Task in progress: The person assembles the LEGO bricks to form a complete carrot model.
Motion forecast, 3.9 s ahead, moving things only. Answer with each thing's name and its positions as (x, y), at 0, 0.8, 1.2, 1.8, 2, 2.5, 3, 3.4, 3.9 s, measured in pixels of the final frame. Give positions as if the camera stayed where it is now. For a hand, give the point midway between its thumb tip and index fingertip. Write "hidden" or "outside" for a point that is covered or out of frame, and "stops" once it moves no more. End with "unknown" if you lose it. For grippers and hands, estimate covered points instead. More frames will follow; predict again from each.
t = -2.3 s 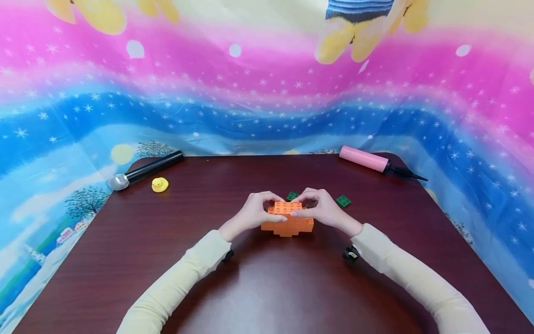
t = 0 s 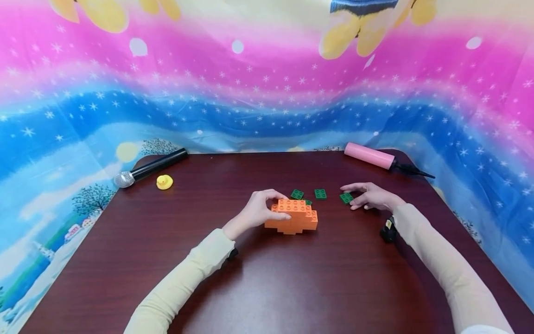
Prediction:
green square LEGO brick: (346, 198) (339, 192) (314, 197) (306, 203) stops
right hand: (340, 195) (335, 190) (313, 195) (303, 202) (303, 204) (301, 204) (301, 204) (294, 206) (293, 208)

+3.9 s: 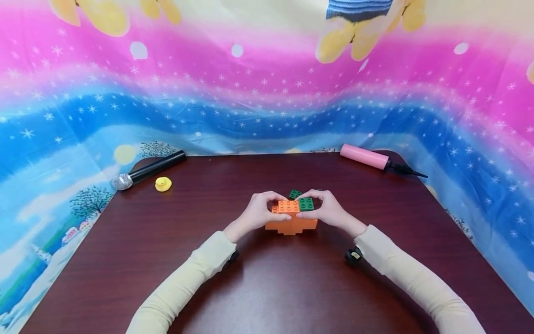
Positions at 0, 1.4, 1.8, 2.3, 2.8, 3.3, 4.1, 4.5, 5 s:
green square LEGO brick: (295, 194) (295, 194) (296, 194) (296, 194) (295, 194) (282, 185) (282, 204) (285, 208) (285, 209)
left hand: (285, 209) (286, 193) (290, 193) (290, 192) (292, 192) (277, 186) (279, 205) (282, 209) (282, 211)

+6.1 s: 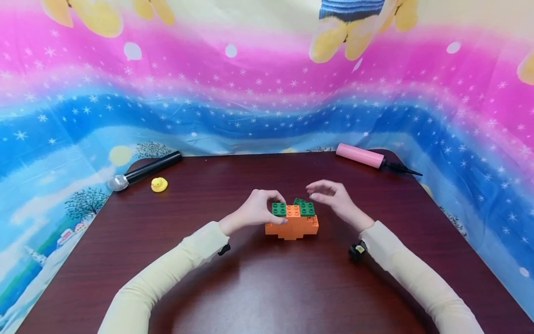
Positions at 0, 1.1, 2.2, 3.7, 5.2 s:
green square LEGO brick: hidden (313, 192) (301, 184) (292, 211) (290, 218)
right hand: (304, 193) (309, 191) (297, 184) (287, 213) (300, 195)

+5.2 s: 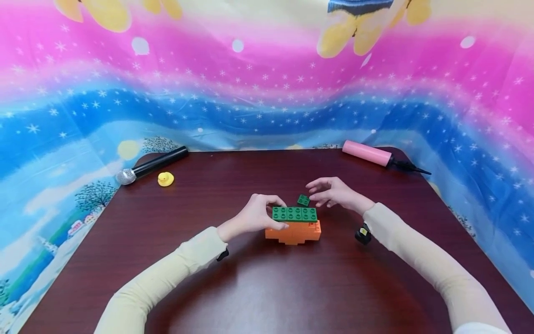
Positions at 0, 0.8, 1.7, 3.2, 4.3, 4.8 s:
green square LEGO brick: (303, 200) (303, 200) (313, 191) (315, 211) stops
left hand: (284, 219) (283, 219) (283, 219) (287, 217) (298, 216) (298, 216)
right hand: (305, 192) (298, 200) (308, 190) (310, 209) stops

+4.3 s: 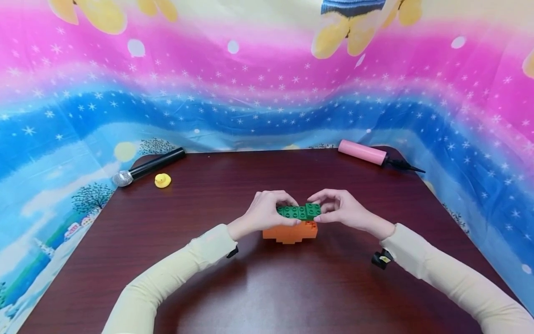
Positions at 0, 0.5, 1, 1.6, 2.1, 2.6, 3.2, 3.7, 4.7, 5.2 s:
orange LEGO carrot body: (290, 232) (290, 231) (290, 232) (289, 232) (294, 230) (300, 228) (300, 229) (301, 231) (306, 237) (306, 237)
green square LEGO brick: (313, 211) (312, 209) (312, 209) (307, 211) (313, 209) (323, 207) (331, 212) stops
left hand: (294, 215) (294, 215) (294, 214) (283, 217) (282, 219) (279, 202) (289, 203) (293, 206) (287, 207) (283, 198)
right hand: (307, 210) (307, 211) (306, 211) (289, 211) (292, 210) (300, 209) (300, 209) (301, 212) (306, 216) (305, 216)

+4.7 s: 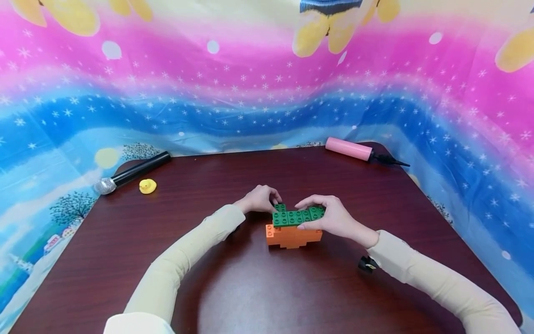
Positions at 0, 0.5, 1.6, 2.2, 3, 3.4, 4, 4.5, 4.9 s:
green square LEGO brick: (280, 208) (275, 199) (268, 213) (271, 216) stops
left hand: (275, 207) (271, 198) (265, 214) (269, 218) (270, 219) (270, 218) (269, 219) (273, 221) (279, 220)
right hand: (293, 215) (292, 216) (292, 216) (292, 216) (283, 218) (281, 219) (281, 220) (280, 220) (288, 195)

